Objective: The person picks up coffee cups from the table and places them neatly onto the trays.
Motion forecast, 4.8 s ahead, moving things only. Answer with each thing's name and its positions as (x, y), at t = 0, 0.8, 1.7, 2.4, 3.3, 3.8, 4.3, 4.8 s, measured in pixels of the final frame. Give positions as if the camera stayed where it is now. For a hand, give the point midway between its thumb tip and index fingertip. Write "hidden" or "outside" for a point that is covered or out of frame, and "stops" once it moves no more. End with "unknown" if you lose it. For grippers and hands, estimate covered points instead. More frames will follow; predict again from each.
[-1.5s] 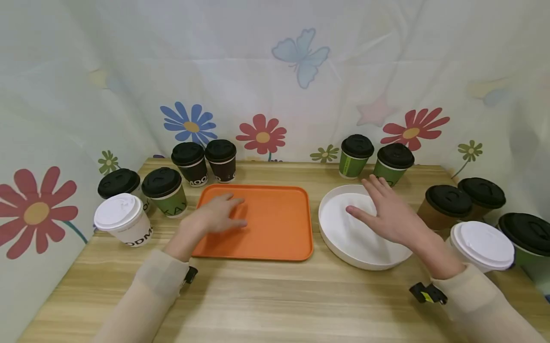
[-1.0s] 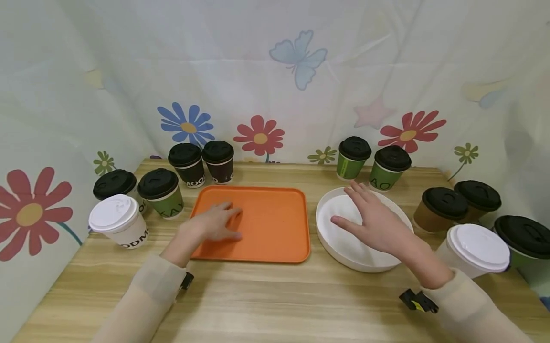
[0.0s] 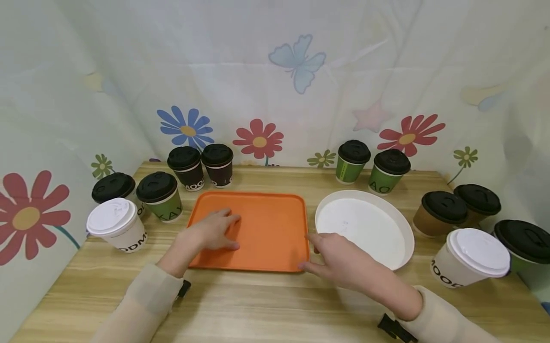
left hand: (245, 228) (245, 233) (240, 229) (223, 229) (190, 238) (160, 255) (139, 248) (118, 231)
right hand: (306, 249) (305, 264) (305, 267) stops

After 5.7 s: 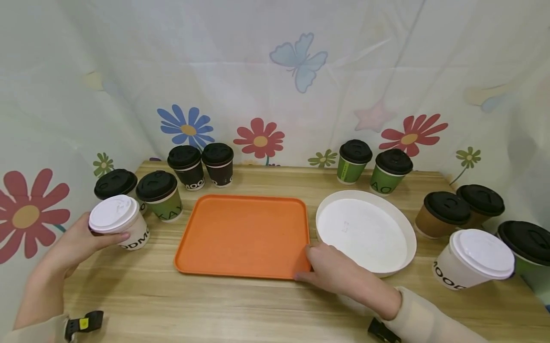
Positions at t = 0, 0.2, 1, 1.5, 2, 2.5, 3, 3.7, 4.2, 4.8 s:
white cup with white lid: (120, 223) (119, 227) (141, 232) (173, 231) (202, 228) (216, 221) (234, 213) (259, 205) (271, 201) (282, 198)
left hand: (133, 220) (131, 223) (150, 228) (181, 227) (206, 225) (221, 217) (240, 211) (264, 203) (275, 201) (286, 196)

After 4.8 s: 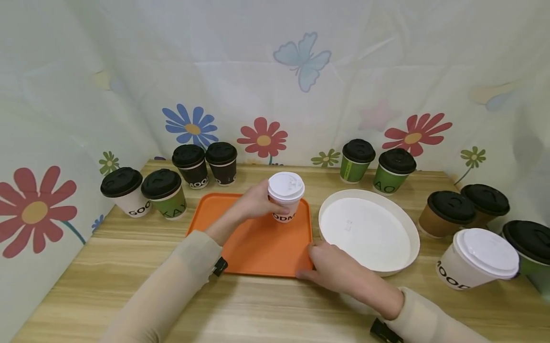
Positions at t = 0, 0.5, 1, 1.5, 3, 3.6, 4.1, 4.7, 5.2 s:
left hand: (288, 195) (295, 192) (298, 192) (287, 194) (194, 209) (168, 213) (174, 200) (173, 189) (177, 189)

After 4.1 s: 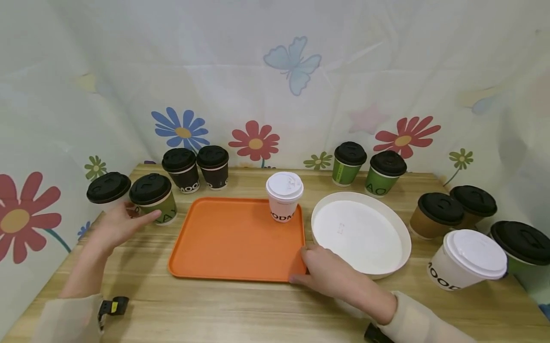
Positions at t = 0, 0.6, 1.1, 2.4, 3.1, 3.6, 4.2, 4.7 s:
green cup with black lid: (155, 198) (154, 198) (155, 198) (180, 198) (207, 201) (222, 200) (238, 198) (246, 196)
left hand: (164, 205) (163, 194) (167, 194) (183, 195) (211, 195) (228, 197) (240, 196) (247, 195)

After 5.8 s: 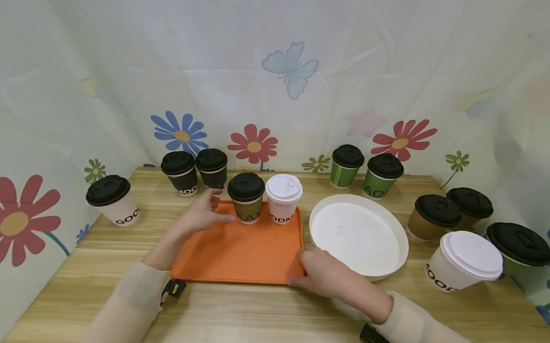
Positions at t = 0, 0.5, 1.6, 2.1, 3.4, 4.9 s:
white cup with black lid: (113, 201) (113, 201) (113, 201) (113, 201) (114, 200) (170, 195)
left hand: (235, 202) (209, 203) (127, 200) (114, 200) (119, 196) (175, 190)

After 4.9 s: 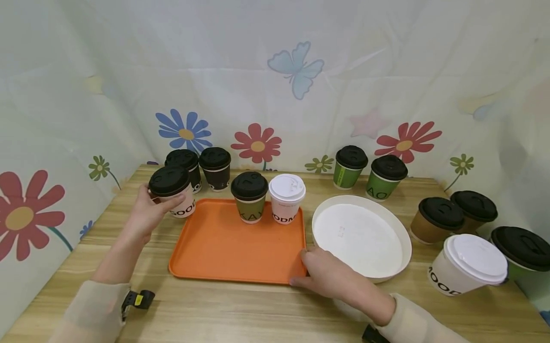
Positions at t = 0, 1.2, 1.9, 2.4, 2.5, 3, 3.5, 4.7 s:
white cup with black lid: (174, 192) (210, 199) stops
black cup with black lid: (184, 166) (184, 166) (184, 166) (184, 166) (184, 166) (184, 166) (184, 170) (175, 177)
left hand: (178, 188) (214, 195) (208, 195) (182, 186) (182, 182) (181, 171) (182, 166) (176, 171)

